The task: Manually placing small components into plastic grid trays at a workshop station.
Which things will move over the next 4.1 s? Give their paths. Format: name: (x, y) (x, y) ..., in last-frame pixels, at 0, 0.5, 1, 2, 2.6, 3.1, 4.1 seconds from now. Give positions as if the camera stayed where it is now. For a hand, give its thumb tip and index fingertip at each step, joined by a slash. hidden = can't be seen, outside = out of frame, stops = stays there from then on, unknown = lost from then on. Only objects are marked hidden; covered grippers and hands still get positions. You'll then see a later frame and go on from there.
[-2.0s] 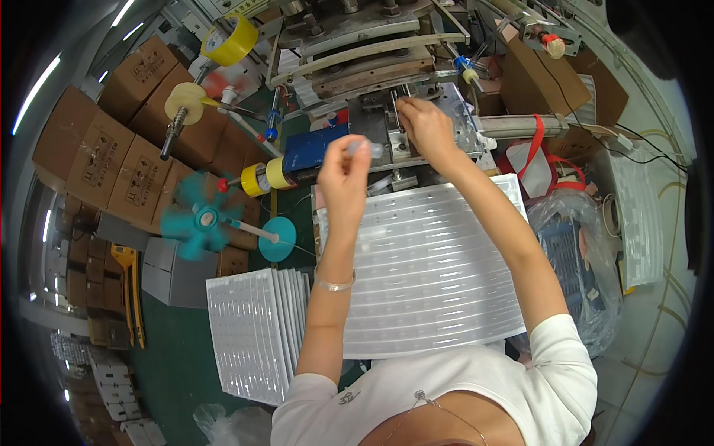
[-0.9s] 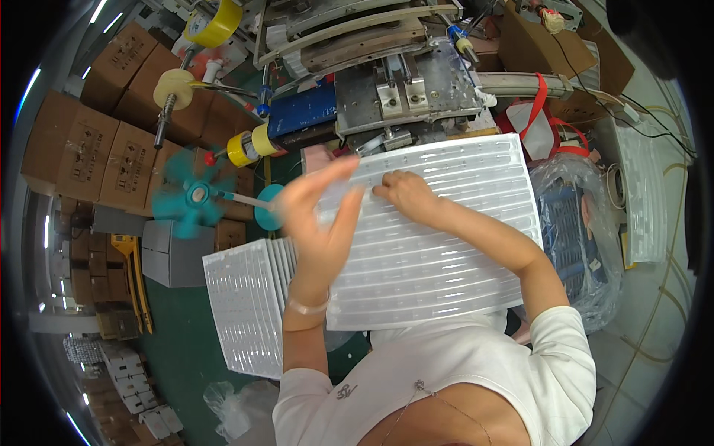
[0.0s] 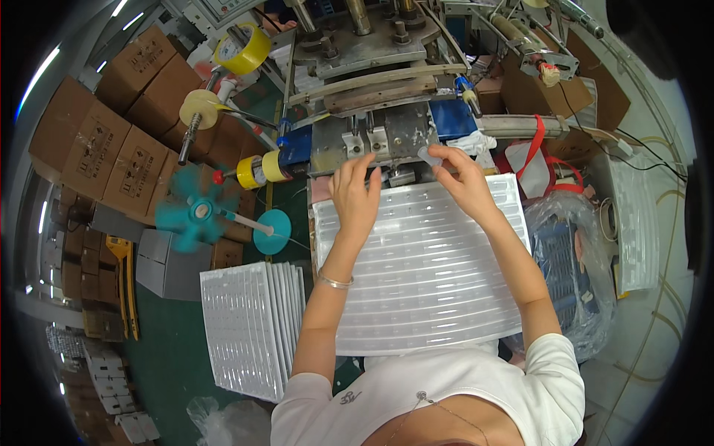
small translucent plastic tube: (390, 134) (383, 143) (370, 183) (361, 190) hidden hidden hidden
small translucent plastic tube: (428, 155) (399, 106) (402, 101) hidden (396, 127) (389, 217) hidden
small translucent plastic tube: hidden hidden hidden (416, 175) (407, 115) (401, 101) hidden
left hand: (380, 174)/(373, 159) (391, 152)/(383, 135) (378, 189)/(369, 174) (365, 192)/(366, 183) (401, 136)/(395, 123) (385, 225)/(388, 207) (405, 230)/(407, 214)
right hand: (436, 169)/(431, 151) (407, 119)/(406, 105) (410, 159)/(402, 143) (419, 181)/(417, 174) (410, 123)/(411, 108) (417, 162)/(413, 143) (446, 191)/(449, 183)

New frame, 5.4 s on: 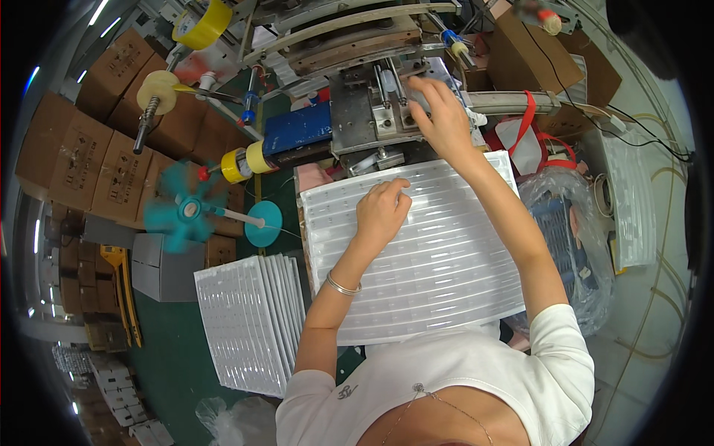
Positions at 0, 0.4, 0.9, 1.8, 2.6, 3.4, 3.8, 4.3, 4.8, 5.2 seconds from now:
small translucent plastic tube: (402, 190) (408, 209) hidden hidden hidden hidden hidden hidden hidden hidden
small translucent plastic tube: (389, 81) hidden hidden (381, 135) hidden hidden hidden hidden hidden hidden
small translucent plastic tube: hidden hidden (443, 143) (388, 90) hidden hidden (371, 91) (385, 150) (393, 161) (373, 172)
small translucent plastic tube: hidden hidden hidden hidden hidden (454, 143) (411, 97) (389, 81) (377, 83) (369, 85)
left hand: (401, 197)/(404, 189) (396, 219)/(401, 213) (388, 196)/(392, 185) (391, 142)/(383, 131) (422, 203)/(423, 188) (389, 166)/(383, 148) (384, 107)/(378, 93) (395, 154)/(384, 143) (403, 164)/(394, 154) (386, 168)/(382, 165)
right hand: (413, 106)/(412, 88) (438, 208)/(428, 204) (443, 151)/(446, 140) (395, 98)/(391, 84) (454, 201)/(447, 198) (458, 147)/(450, 136) (417, 111)/(413, 91) (395, 92)/(394, 78) (467, 201)/(455, 196) (475, 195)/(467, 190)

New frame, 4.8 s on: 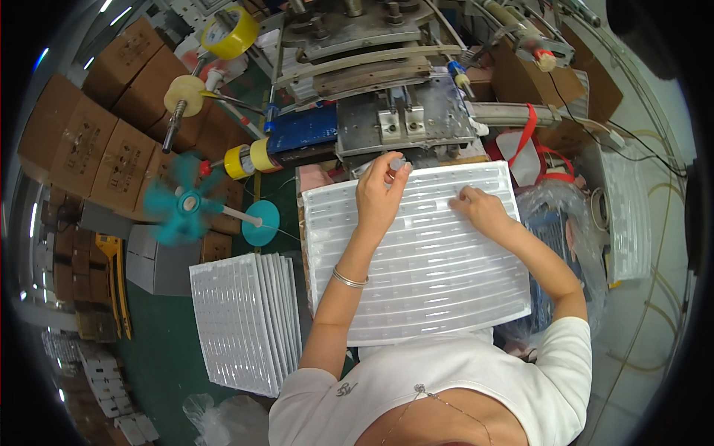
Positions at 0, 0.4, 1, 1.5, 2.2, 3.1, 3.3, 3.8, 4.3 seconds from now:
small translucent plastic tube: (397, 164) (377, 174) hidden hidden hidden hidden hidden hidden hidden
small translucent plastic tube: (386, 88) (377, 89) (363, 92) (391, 143) hidden hidden hidden hidden hidden
small translucent plastic tube: hidden hidden (436, 127) (399, 86) hidden hidden (370, 92) (391, 139) (402, 162)
small translucent plastic tube: hidden hidden hidden hidden hidden (483, 137) (460, 131) (399, 81) (398, 89)
left hand: (407, 167)/(398, 157) (389, 171)/(386, 168) (374, 127)/(365, 106) (397, 151)/(391, 137) (445, 206)/(451, 197) (449, 192)/(454, 176) (402, 126)/(394, 109) (396, 144)/(389, 130) (412, 166)/(402, 156)
right hand: (466, 207)/(455, 202) (474, 202)/(467, 197) (439, 140)/(435, 127) (402, 99)/(400, 89) (485, 203)/(479, 201) (486, 146)/(485, 137) (465, 137)/(465, 123) (402, 96)/(400, 87) (493, 179)/(488, 176)

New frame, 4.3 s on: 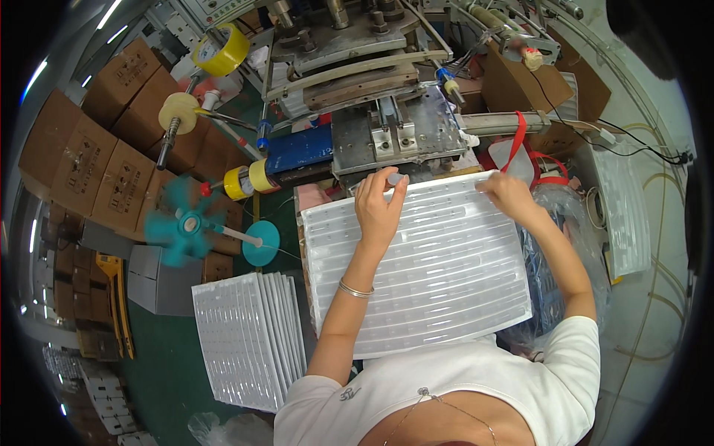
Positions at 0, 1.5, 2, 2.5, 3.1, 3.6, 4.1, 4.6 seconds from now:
small translucent plastic tube: (387, 108) (380, 127) hidden hidden hidden hidden hidden hidden
small translucent plastic tube: hidden (394, 120) (379, 108) (379, 108) (379, 108) (379, 108) (390, 110) (380, 153)
small translucent plastic tube: hidden hidden hidden hidden hidden hidden (445, 166) (425, 114)
left hand: (405, 182)/(394, 173) (389, 137)/(379, 122) (449, 206)/(446, 191) (485, 205)/(488, 200) (457, 248)/(460, 233) (317, 230)/(315, 219) (404, 125)/(393, 105) (381, 155)/(372, 139)
right hand: (485, 189)/(480, 187) (404, 125)/(403, 110) (436, 122)/(438, 106) (530, 175)/(529, 168) (453, 180)/(446, 171) (340, 260)/(335, 253) (449, 161)/(448, 154) (423, 121)/(424, 110)

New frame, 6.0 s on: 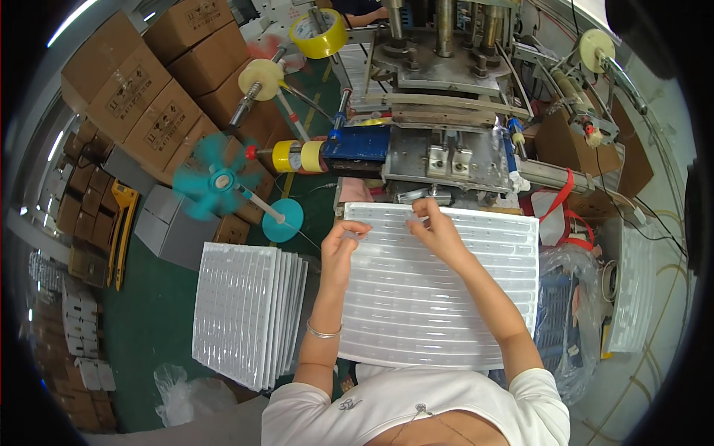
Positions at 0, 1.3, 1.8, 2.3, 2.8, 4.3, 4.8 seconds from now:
small translucent plastic tube: (419, 221) (461, 126) (461, 126) (461, 126) (461, 126) (342, 227) (398, 212)
small translucent plastic tube: hidden hidden hidden (447, 213) (472, 180) hidden hidden
left hand: (354, 241)/(363, 230) (374, 216)/(369, 203) (355, 253)/(354, 240) (373, 257)/(376, 243) (421, 198)/(419, 180) (342, 222)/(348, 213) (399, 214)/(404, 198)
right hand: (409, 222)/(413, 214) (467, 133)/(473, 120) (396, 256)/(383, 249) (445, 220)/(446, 208) (475, 192)/(476, 177) (412, 257)/(402, 251) (454, 200)/(455, 190)

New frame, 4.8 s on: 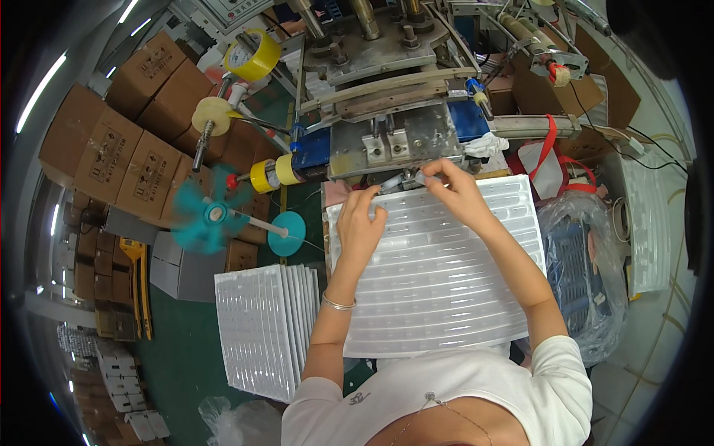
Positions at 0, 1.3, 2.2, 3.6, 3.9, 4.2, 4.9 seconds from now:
small translucent plastic tube: (423, 177) (414, 109) hidden (373, 214) (388, 220) (385, 228) hidden
small translucent plastic tube: hidden hidden (461, 182) (413, 108) (407, 107) (401, 107) (389, 105)
small translucent plastic tube: hidden hidden hidden hidden hidden (441, 212) (443, 136)
left hand: (376, 209)/(377, 192) (386, 245)/(383, 233) (400, 243)/(398, 225) (380, 217)/(378, 207) (387, 219)/(390, 206) (375, 219)/(384, 213) (402, 120)/(392, 110)
right hand: (427, 182)/(425, 171) (417, 232)/(403, 222) (460, 185)/(456, 176) (443, 208)/(431, 197) (446, 243)/(434, 240) (442, 224)/(435, 214) (448, 149)/(444, 132)

